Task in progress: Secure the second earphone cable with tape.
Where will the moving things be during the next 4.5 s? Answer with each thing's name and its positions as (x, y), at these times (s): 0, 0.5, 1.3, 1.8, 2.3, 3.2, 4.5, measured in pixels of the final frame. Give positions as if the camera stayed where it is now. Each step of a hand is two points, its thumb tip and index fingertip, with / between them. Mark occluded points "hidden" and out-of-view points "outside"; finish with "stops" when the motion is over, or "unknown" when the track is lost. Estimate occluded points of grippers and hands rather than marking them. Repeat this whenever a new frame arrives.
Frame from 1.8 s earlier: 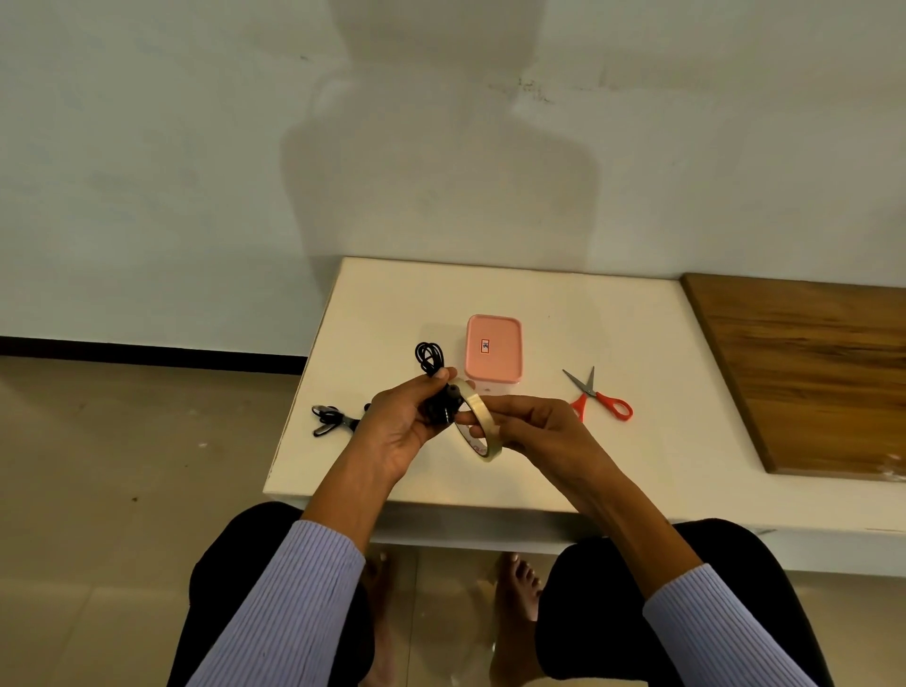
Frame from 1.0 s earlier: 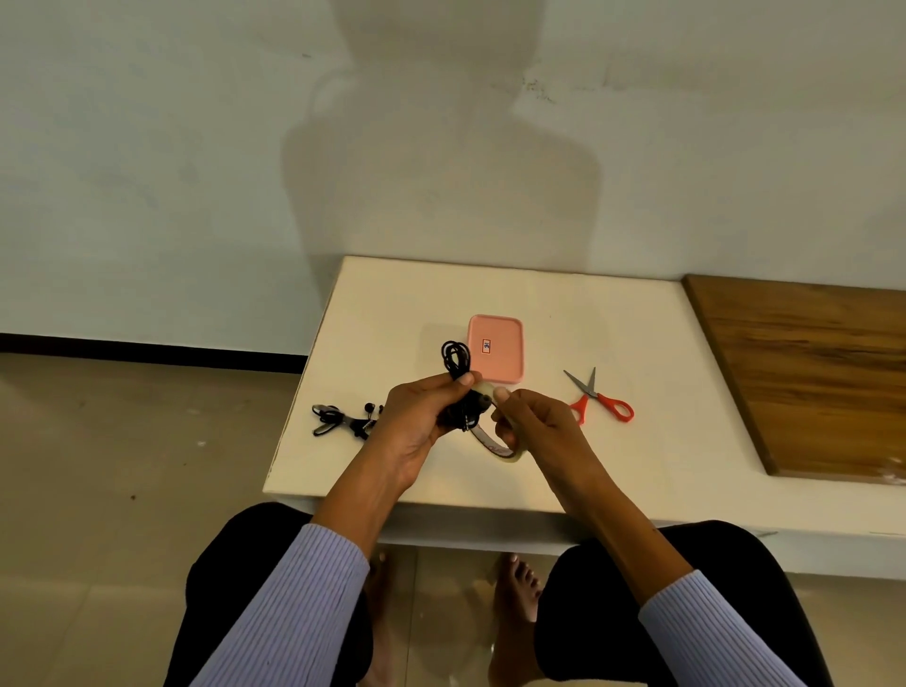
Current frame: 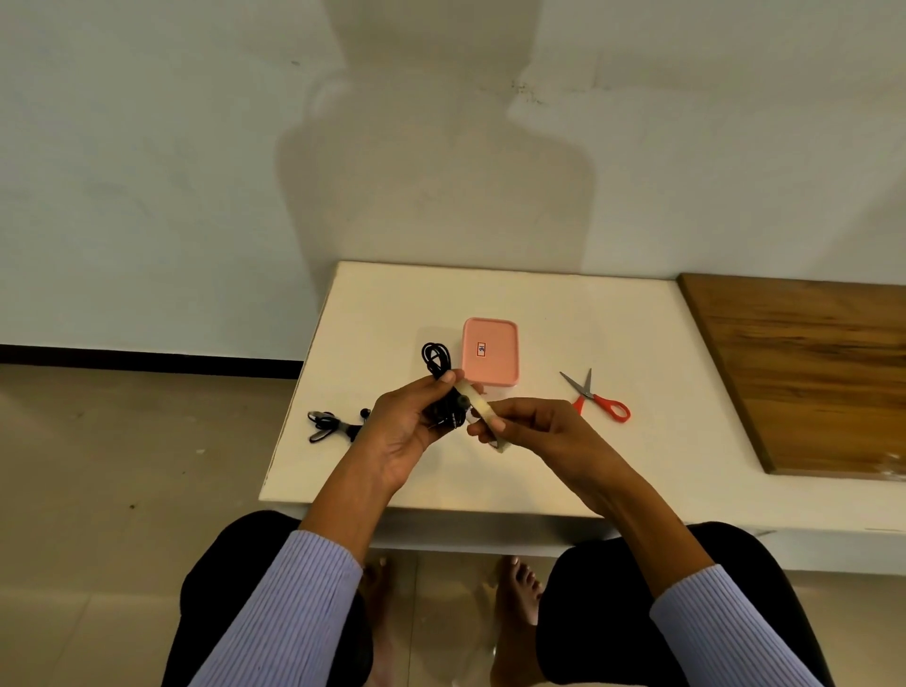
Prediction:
coiled black earphone cable: (443, 390) (451, 403) (479, 405) (458, 393) (445, 391) (483, 424) (449, 388)
roll of beige tape: (481, 415) (491, 425) (501, 433) (491, 425) (484, 422) (521, 383) (486, 419)
left hand: (455, 377)/(467, 374) (463, 391)/(471, 387) (490, 397)/(502, 391) (472, 382)/(479, 376) (458, 378)/(465, 374) (497, 417)/(508, 413) (459, 378)/(473, 376)
right hand: (490, 418)/(471, 411) (489, 414)/(471, 424) (516, 405)/(498, 435) (506, 405)/(474, 424) (502, 403)/(467, 418) (538, 365)/(502, 369) (502, 401)/(480, 430)

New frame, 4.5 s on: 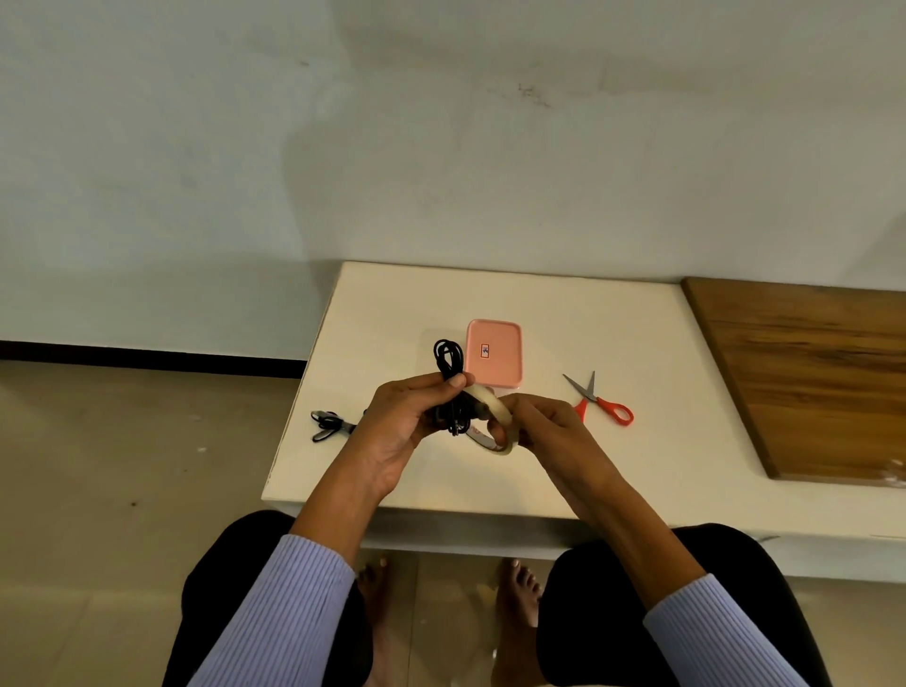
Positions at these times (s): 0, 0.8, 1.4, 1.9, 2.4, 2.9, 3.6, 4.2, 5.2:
coiled black earphone cable: (453, 390) (470, 408) (445, 394) (434, 397) (434, 399) (436, 398) (433, 396) (445, 397) (456, 445)
roll of beige tape: (490, 421) (506, 424) (484, 422) (476, 424) (483, 425) (486, 427) (483, 425) (481, 426) (491, 477)
left hand: (463, 379)/(477, 378) (481, 399)/(491, 397) (457, 383)/(465, 377) (445, 385)/(454, 384) (449, 387)/(455, 387) (451, 388)/(457, 388) (447, 385)/(454, 385) (458, 383)/(466, 381) (476, 434)/(486, 428)
right hand: (506, 403)/(484, 432) (507, 399)/(488, 429) (489, 408)/(471, 416) (482, 424)/(459, 420) (498, 408)/(472, 435) (503, 403)/(470, 430) (500, 408)/(463, 419) (483, 396)/(468, 444) (508, 457)/(477, 478)

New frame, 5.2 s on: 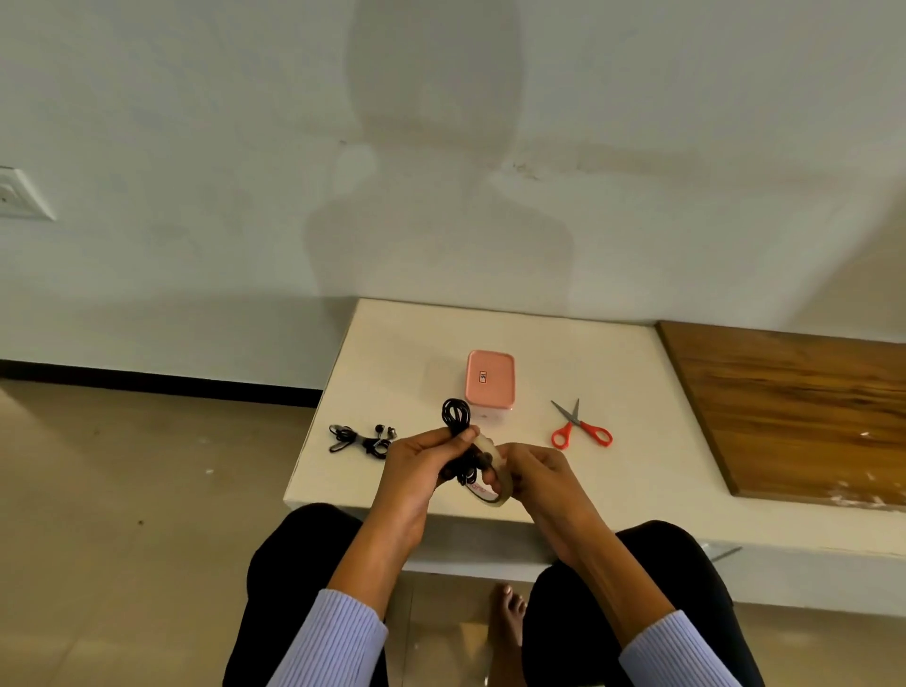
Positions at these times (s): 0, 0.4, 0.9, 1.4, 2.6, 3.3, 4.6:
roll of beige tape: (487, 470) (481, 461) (485, 461) (482, 458) (482, 462) (483, 465) (502, 454)
right hand: (501, 457)/(475, 471) (496, 454)/(465, 459) (498, 448)/(469, 461) (500, 438)/(472, 459) (494, 450)/(471, 468) (484, 436)/(470, 469) (503, 436)/(488, 464)

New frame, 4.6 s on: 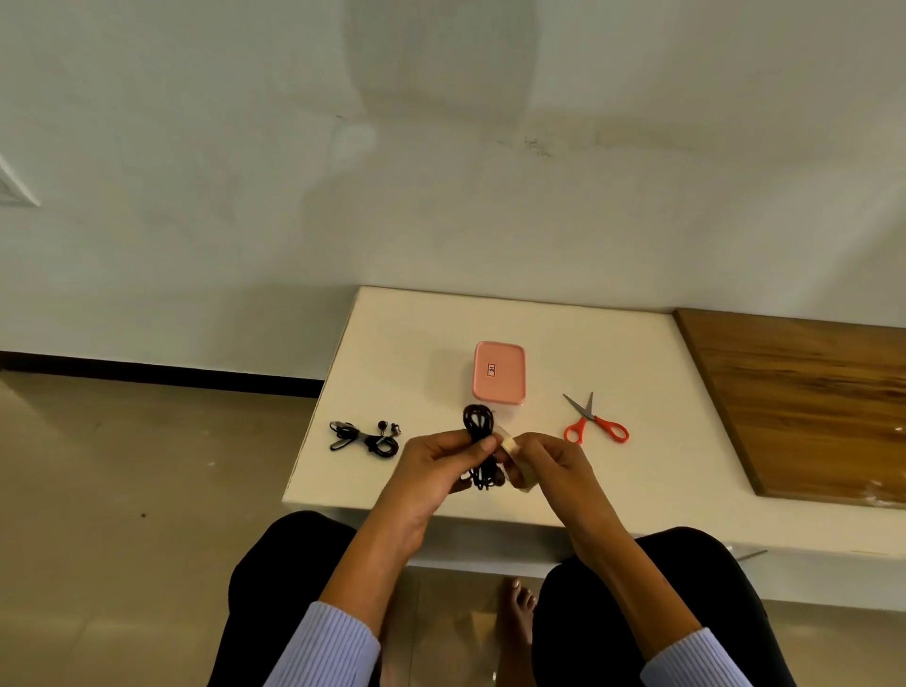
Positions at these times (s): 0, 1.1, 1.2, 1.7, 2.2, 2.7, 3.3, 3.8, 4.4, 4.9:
coiled black earphone cable: (481, 448) (453, 431) (456, 432) (467, 441) (481, 446) (472, 438) (451, 427) (445, 422) (451, 426) (460, 432)
roll of beige tape: (515, 459) (492, 462) (494, 461) (505, 466) (507, 471) (499, 466) (485, 458) (482, 452) (494, 452) (488, 464)
left hand: (495, 437)/(505, 434) (471, 417)/(480, 415) (474, 418)/(483, 418) (485, 429)/(493, 426) (495, 437)/(503, 431) (487, 428)/(495, 425) (467, 415)/(473, 411) (459, 409)/(468, 409) (466, 417)/(477, 415) (479, 422)/(485, 418)
right hand: (515, 439)/(500, 470) (510, 454)/(474, 468) (511, 451)/(477, 470) (491, 443)/(485, 464) (513, 446)/(501, 480) (509, 446)/(485, 466) (499, 447)/(470, 450) (503, 450)/(474, 450) (505, 441)/(482, 453) (498, 445)/(473, 456)

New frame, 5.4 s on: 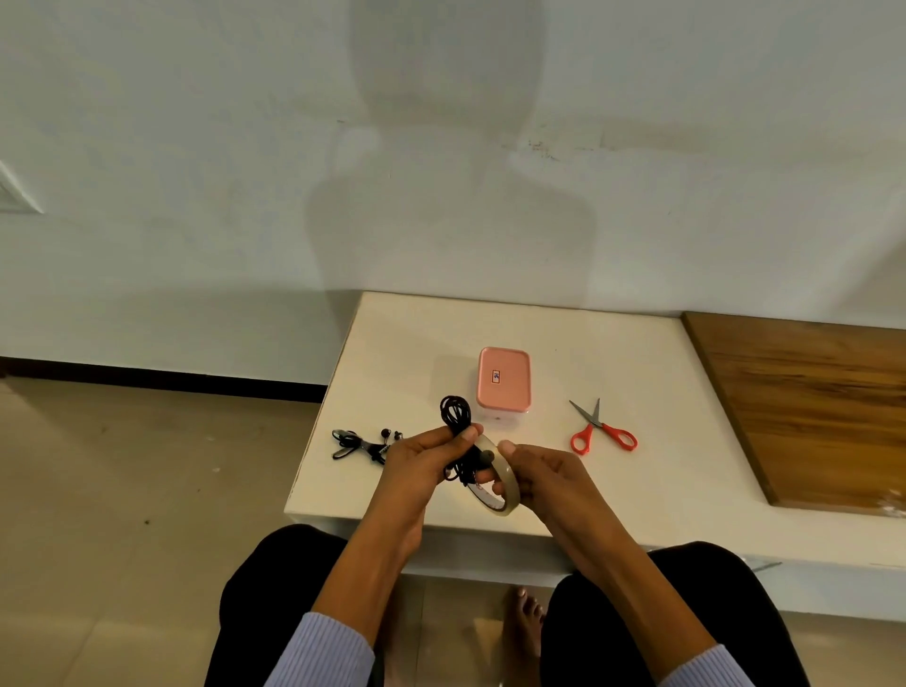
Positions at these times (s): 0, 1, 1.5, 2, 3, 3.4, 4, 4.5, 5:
coiled black earphone cable: (460, 441) (456, 433) (436, 432) (443, 431) (485, 452) (453, 449) (449, 447) (443, 446) (436, 442)
roll of beige tape: (493, 475) (494, 467) (482, 460) (485, 452) (519, 481) (494, 478) (479, 480) (475, 479) (476, 472)
left hand: (475, 430)/(484, 426) (469, 423)/(479, 420) (450, 416)/(461, 415) (456, 418)/(463, 413) (497, 445)/(514, 450) (467, 435)/(474, 436) (463, 435)/(469, 435) (461, 432)/(466, 431) (454, 429)/(458, 427)
right hand: (498, 443)/(476, 463) (496, 441)/(486, 474) (497, 468)/(479, 455) (487, 465)/(485, 427) (498, 446)/(496, 427) (493, 462)/(495, 440) (481, 474)/(496, 462) (482, 469)/(494, 457) (479, 465)/(499, 467)

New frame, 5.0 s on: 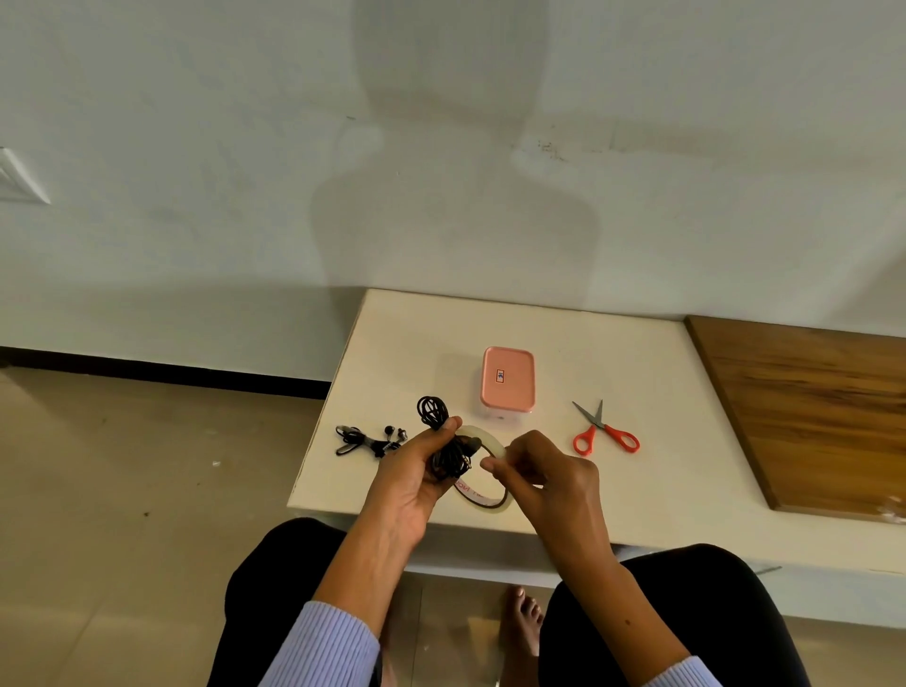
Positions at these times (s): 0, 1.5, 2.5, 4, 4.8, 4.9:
left hand: (460, 426)/(464, 424) (449, 424)/(453, 422) (473, 427)/(484, 426) (462, 430)/(463, 430) (476, 434)/(479, 433) (475, 432)/(477, 430)
right hand: (484, 462)/(505, 465) (485, 458)/(501, 450) (495, 460)/(494, 422) (482, 461)/(498, 468) (511, 457)/(482, 480) (507, 458)/(478, 478)

